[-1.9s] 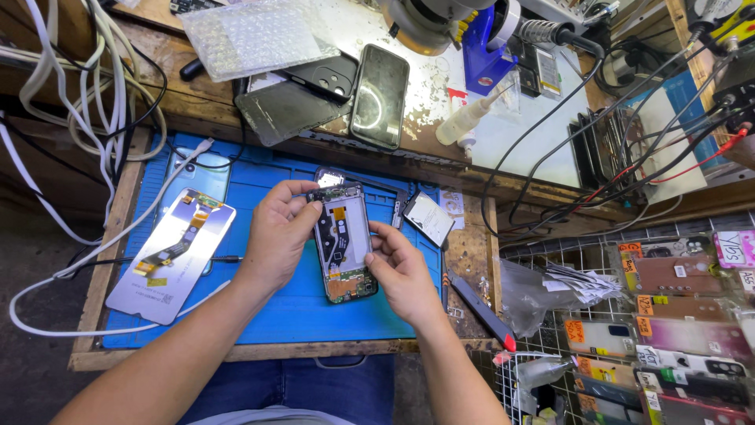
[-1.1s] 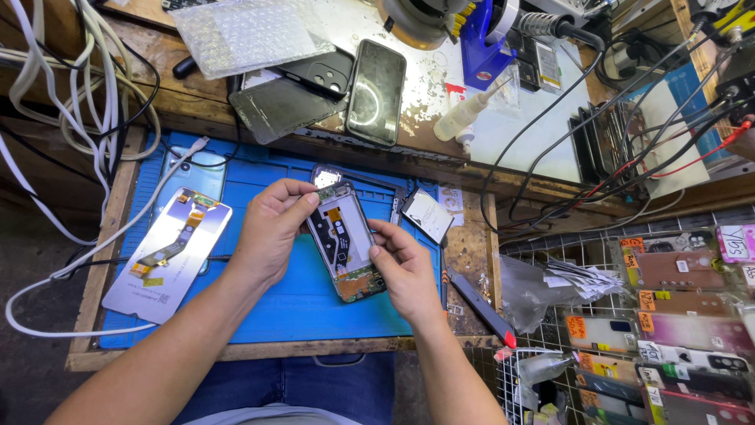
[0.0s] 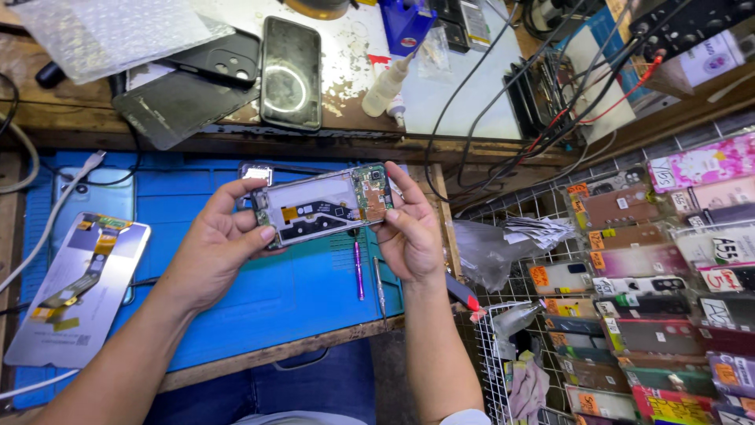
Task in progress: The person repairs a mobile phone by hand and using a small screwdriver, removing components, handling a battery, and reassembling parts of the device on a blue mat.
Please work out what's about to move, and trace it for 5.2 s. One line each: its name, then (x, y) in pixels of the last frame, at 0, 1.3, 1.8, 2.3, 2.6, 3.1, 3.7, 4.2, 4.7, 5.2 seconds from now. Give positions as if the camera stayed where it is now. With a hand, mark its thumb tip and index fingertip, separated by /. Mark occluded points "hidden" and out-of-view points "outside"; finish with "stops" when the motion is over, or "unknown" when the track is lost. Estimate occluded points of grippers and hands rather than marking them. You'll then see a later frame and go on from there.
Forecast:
opened phone chassis with circuit boards: (321, 205) (294, 242) (293, 250) (292, 252) (289, 252) (287, 252) (288, 254) stops
left hand: (270, 232)/(269, 187) (304, 263)/(289, 243) (303, 265)/(287, 261) (301, 265)/(284, 269) (300, 264)/(283, 269) (297, 260)/(283, 261) (300, 271)/(277, 255) (300, 270)/(278, 256) (299, 273)/(277, 259) (300, 278)/(281, 259)
right hand: (389, 214)/(387, 165) (323, 227)/(321, 192) (329, 237)/(321, 198) (328, 241)/(326, 206) (322, 249)/(324, 208) (316, 245)/(320, 206) (317, 244)/(320, 208) (320, 248)/(322, 209) (314, 245)/(319, 211) (313, 245)/(324, 204)

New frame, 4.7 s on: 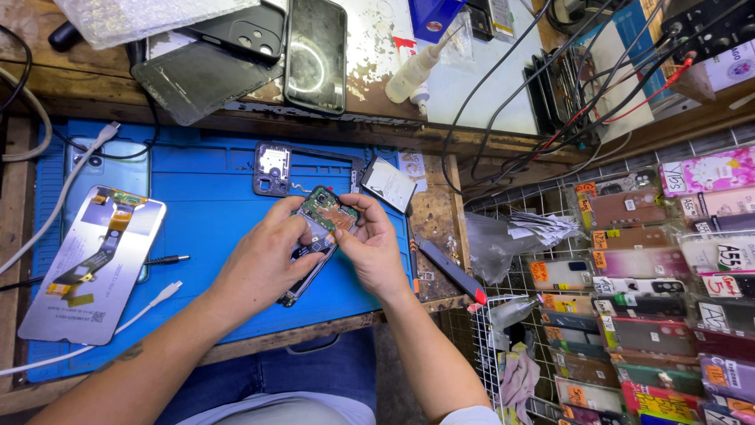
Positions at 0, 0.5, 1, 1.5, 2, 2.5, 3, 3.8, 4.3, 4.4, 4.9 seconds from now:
left hand: (321, 259)/(300, 244) (323, 265)/(304, 244) (325, 266)/(308, 245) (324, 262)/(305, 239) (326, 262)/(311, 233) (326, 262)/(313, 226) (328, 261)/(314, 223) stops

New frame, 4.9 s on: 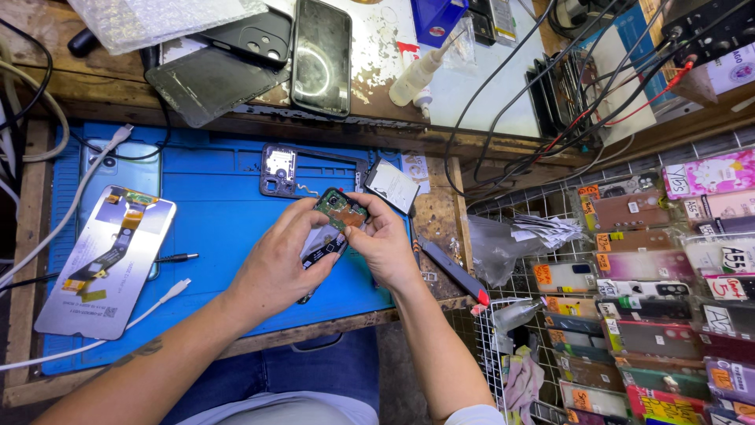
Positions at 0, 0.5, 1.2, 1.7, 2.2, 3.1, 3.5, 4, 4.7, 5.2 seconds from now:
right hand: (345, 229)/(345, 196) (345, 221)/(343, 194) (345, 244)/(347, 195) (336, 245)/(348, 193) (338, 240)/(348, 193) (330, 253)/(356, 195) (331, 245)/(354, 198) (333, 246)/(350, 200) (333, 243)/(340, 212) (327, 243)/(334, 215)

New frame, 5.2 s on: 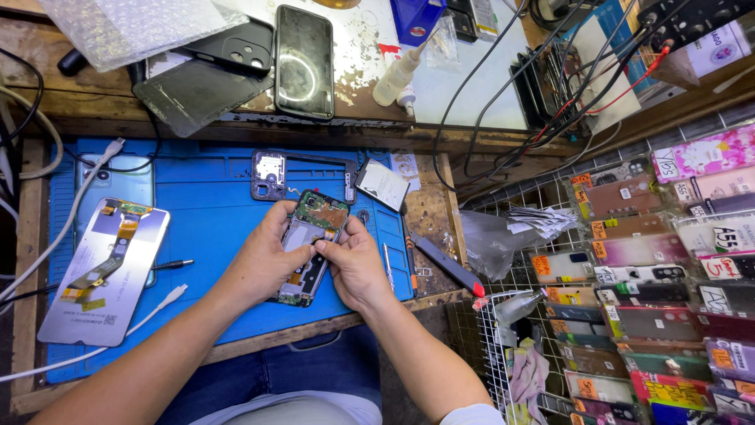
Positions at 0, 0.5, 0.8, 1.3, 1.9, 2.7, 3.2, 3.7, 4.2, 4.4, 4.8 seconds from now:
opened phone chassis with circuit boards: (308, 248) (308, 247) (310, 246) (310, 245) (292, 232) (277, 219) (277, 221) (275, 222) (288, 225) (295, 225) (300, 220)
phone battery with white label: (382, 185) (382, 185) (382, 185) (382, 185) (381, 185) (405, 204) (366, 238) (305, 231) stops
left hand: (318, 245)/(315, 205) (320, 246)/(314, 208) (320, 244)/(314, 208) (319, 244)/(313, 209) (304, 226)/(295, 192) (290, 206)/(271, 170) (288, 203)/(268, 173) (284, 203)/(269, 176) (283, 205)/(282, 173) (292, 210)/(289, 174) (297, 208)/(295, 163)
right hand: (318, 242)/(324, 215) (325, 234)/(322, 213) (328, 231)/(324, 214) (331, 229)/(323, 215) (388, 203)/(395, 182) (411, 213)/(401, 191) (363, 255)/(359, 226) (314, 250)/(330, 214) (318, 247)/(327, 212) stops

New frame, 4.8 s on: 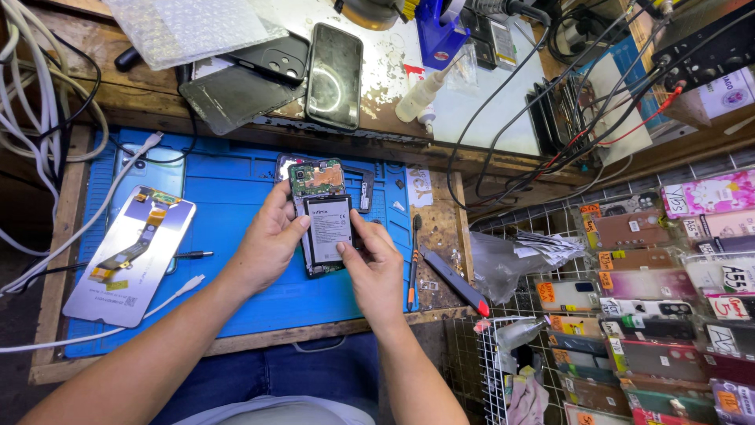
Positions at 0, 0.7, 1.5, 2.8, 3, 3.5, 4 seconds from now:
opened phone chassis with circuit boards: (321, 218) (324, 220) (324, 226) (324, 245) stops
phone battery with white label: (329, 229) (326, 232) (324, 239) (322, 259) stops
left hand: (321, 207)/(323, 165) (330, 208)/(326, 164) (329, 211)/(326, 182) (329, 222)/(331, 209) stops
right hand: (339, 245)/(349, 209) (333, 248)/(348, 215) (339, 242)/(337, 226) (343, 225)/(342, 201) (346, 230)/(344, 201) (342, 227)/(342, 203) (341, 226)/(340, 206)

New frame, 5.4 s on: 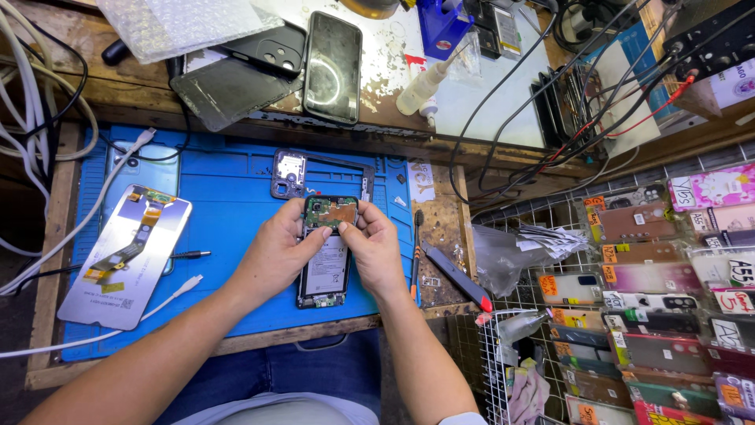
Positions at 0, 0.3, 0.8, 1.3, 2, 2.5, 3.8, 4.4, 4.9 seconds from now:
opened phone chassis with circuit boards: (327, 250) (313, 228) (311, 252) (287, 269) (291, 275) (295, 271) (289, 275) stops
phone battery with white label: (326, 264) (318, 240) (318, 259) (302, 272) (312, 280) (319, 275) (310, 276) stops
dark plastic phone midframe: (323, 179) (323, 179) (323, 179) (323, 179) (323, 179) (323, 179) (323, 179) (330, 188) (361, 209)
left hand: (338, 222)/(337, 206) (317, 193)/(314, 178) (300, 229)/(288, 190) (275, 247)/(271, 233) (310, 296)/(318, 268) (311, 297)/(319, 272) (318, 307)/(342, 272) stops
right hand: (341, 224)/(339, 204) (341, 246)/(339, 221) (344, 261)/(333, 242) (329, 266)/(314, 246) (332, 266)/(324, 242) (356, 288)/(356, 271) (367, 269)/(363, 249) (363, 227)/(366, 181) (385, 259)/(401, 215)

